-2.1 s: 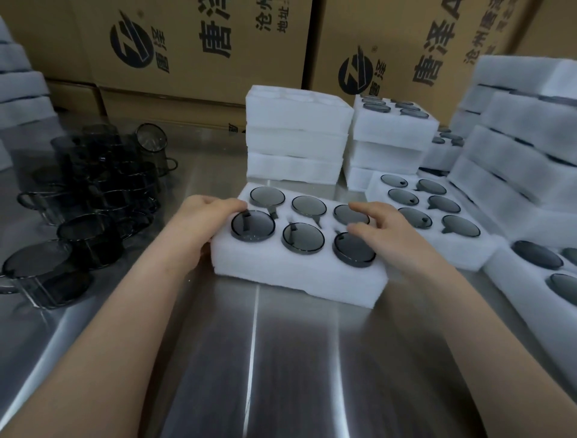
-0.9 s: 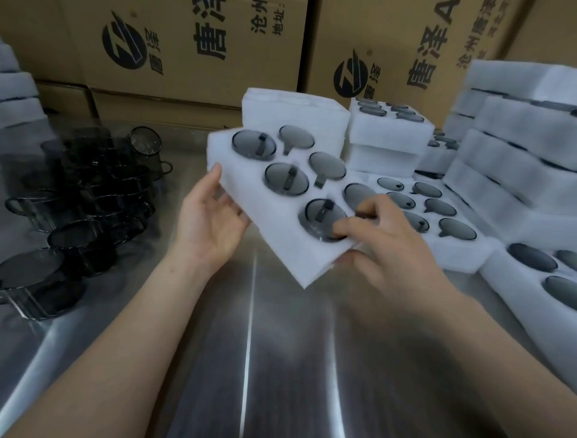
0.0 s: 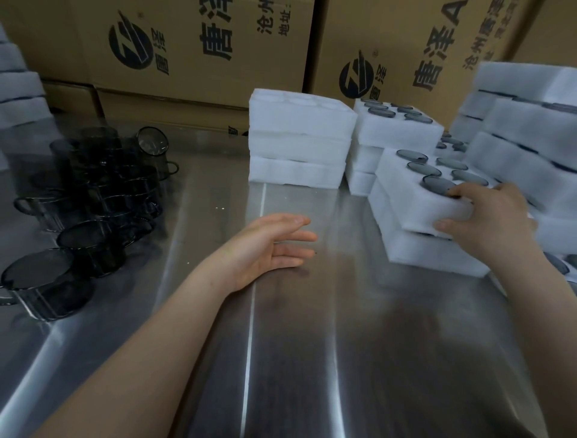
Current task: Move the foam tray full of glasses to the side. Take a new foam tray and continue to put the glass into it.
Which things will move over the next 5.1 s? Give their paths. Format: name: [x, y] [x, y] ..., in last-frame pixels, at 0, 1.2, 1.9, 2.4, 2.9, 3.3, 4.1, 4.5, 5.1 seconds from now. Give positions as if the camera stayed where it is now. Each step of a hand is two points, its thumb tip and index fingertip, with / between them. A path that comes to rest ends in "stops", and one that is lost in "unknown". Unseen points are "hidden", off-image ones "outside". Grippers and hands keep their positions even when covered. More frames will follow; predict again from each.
white foam tray filled with six glasses: [437, 192] [452, 194] stops
white foam tray with open slots: [302, 114] [302, 114] [308, 104] [323, 76] [298, 217] [315, 239] [318, 248] [320, 254] [320, 254]
smoky glass mug: [140, 218] [140, 218] hidden hidden hidden hidden hidden hidden [145, 202]
left hand: [303, 222]/[308, 221] [276, 175]/[287, 162] [269, 122]/[261, 107] [269, 92]/[256, 79] [236, 242]/[227, 236] [276, 273]/[251, 250] [249, 219]/[253, 198] [215, 181]/[215, 168] [163, 202]/[155, 190]
right hand: [434, 221]/[447, 194] [310, 243]/[299, 242] [310, 240]/[300, 240] [318, 238]/[306, 236] [365, 192]/[363, 179] [350, 223]/[338, 203] [359, 225]/[344, 229] stops

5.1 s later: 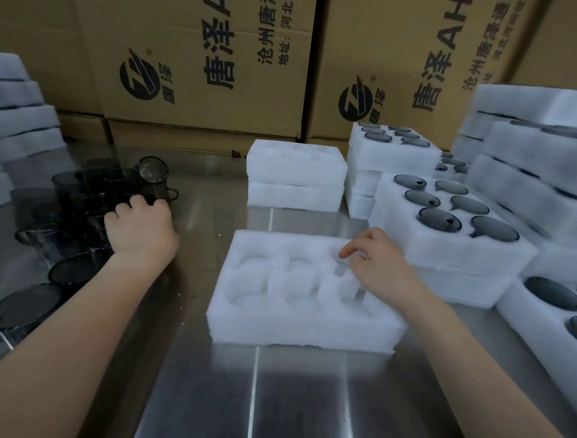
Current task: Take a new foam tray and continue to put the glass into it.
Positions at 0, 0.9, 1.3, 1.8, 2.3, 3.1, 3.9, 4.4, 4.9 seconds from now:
smoky glass mug: [140, 233] [207, 207] [312, 226] [316, 239] [322, 250] [318, 247] [286, 223] [298, 236] [303, 261]
left hand: [159, 231]/[151, 219] [197, 216]/[213, 205] [286, 230]/[309, 225] [320, 264]/[319, 211] [322, 271]/[327, 215] [323, 270]/[326, 215] [292, 228]/[289, 207] [303, 236]/[309, 228] [307, 289]/[301, 241]
right hand: [359, 253]/[341, 255] [357, 252]/[342, 249] [337, 205]/[326, 195] [334, 216]/[334, 229] [299, 256]/[325, 224] [328, 223]/[333, 233] [327, 213]/[318, 213] [309, 247]/[307, 208] [315, 230]/[311, 233]

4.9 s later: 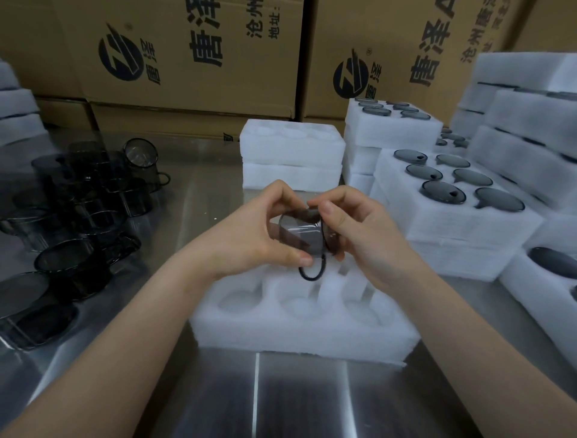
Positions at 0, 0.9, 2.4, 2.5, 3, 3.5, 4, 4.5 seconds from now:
smoky glass mug: [307, 235] [311, 227] [321, 211] [321, 209] [320, 209] [330, 216] [320, 222] [321, 224]
left hand: [310, 267]/[301, 218] [305, 247]/[317, 201] [324, 235]/[312, 186] [325, 234]/[312, 179] [336, 242]/[319, 162] [328, 241]/[337, 153] [335, 247]/[327, 168] [303, 243]/[344, 191]
right hand: [317, 204]/[312, 208] [322, 196]/[328, 208] [348, 175]/[317, 171] [351, 174]/[319, 169] [342, 175]/[307, 191] [340, 173]/[288, 187] [326, 190]/[319, 187] [335, 196]/[348, 218]

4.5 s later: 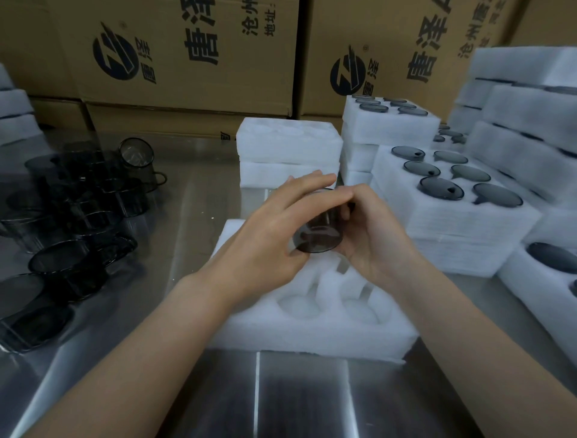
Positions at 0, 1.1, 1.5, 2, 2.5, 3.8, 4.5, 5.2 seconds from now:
smoky glass mug: [318, 222] [307, 196] [310, 204] [314, 203] [278, 216] [247, 242] [252, 239] [252, 239]
smoky glass mug: [129, 197] [129, 197] [129, 197] [129, 197] [129, 197] [129, 197] [132, 199] [157, 203]
left hand: [301, 241]/[341, 189] [316, 229]/[310, 176] [311, 232]/[321, 155] [248, 191]/[254, 179] [235, 221]/[248, 218] [217, 210]/[228, 201] [174, 200]/[147, 188] [179, 201]/[170, 190]
right hand: [332, 193]/[345, 215] [353, 171]/[337, 197] [352, 164]/[333, 201] [319, 195]/[312, 183] [266, 187]/[284, 196] [231, 209]/[245, 201] [253, 222]/[244, 221] [255, 225]/[243, 222]

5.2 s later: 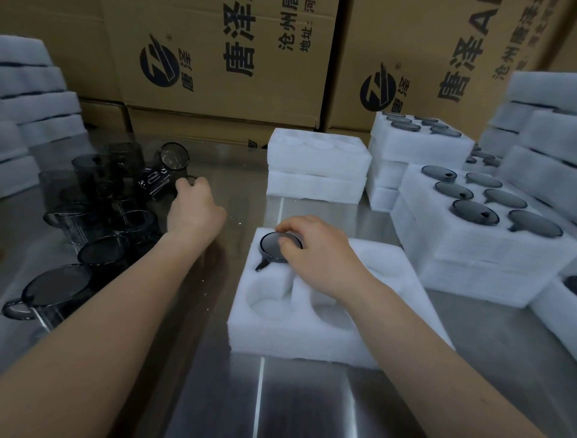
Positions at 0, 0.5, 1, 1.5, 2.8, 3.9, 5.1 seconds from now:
smoky glass mug: [192, 206] [214, 205] [307, 183] [312, 192] [306, 197] [304, 208] [309, 209]
smoky glass mug: [157, 182] [188, 200] stops
left hand: [211, 205]/[203, 194] [219, 206]/[218, 201] [286, 193]/[291, 185] [318, 219]/[311, 175] [311, 231]/[308, 178] [305, 199]/[308, 186] [322, 235]/[305, 188]
right hand: [284, 235]/[273, 231] [284, 238]/[274, 229] [331, 178]/[327, 169] [328, 191]/[307, 189] [324, 186]/[314, 190] [330, 199]/[318, 212] [328, 198]/[324, 180]

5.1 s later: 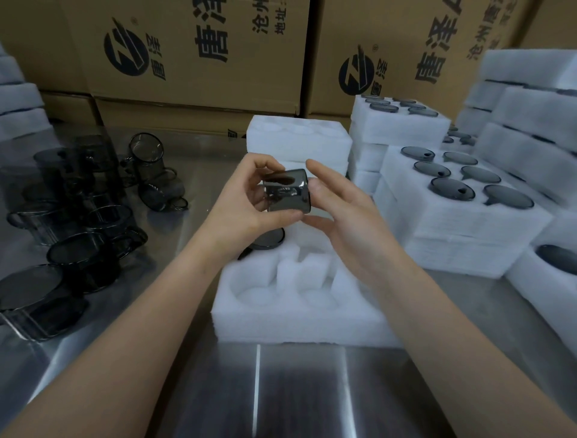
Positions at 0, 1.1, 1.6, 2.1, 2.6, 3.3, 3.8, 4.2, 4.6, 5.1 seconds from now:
smoky glass mug: [288, 191] [309, 195] [303, 194] [314, 196] [322, 200] [308, 201] [325, 207] [327, 214] [327, 183] [321, 209]
left hand: [304, 218]/[284, 173] [309, 222]/[304, 179] [313, 224]/[307, 153] [318, 225]/[318, 159] [315, 223]/[325, 159] [310, 226]/[317, 151] [332, 242]/[341, 161] [320, 241]/[347, 164] [322, 209]/[307, 147] [284, 187]/[289, 180]
right hand: [309, 182]/[304, 163] [300, 193]/[320, 179] [310, 182]/[308, 168] [303, 180]/[302, 168] [343, 171]/[317, 177] [311, 168]/[284, 174] [327, 169]/[303, 171] [327, 178]/[310, 162] [348, 159]/[322, 160] [321, 178]/[324, 175]

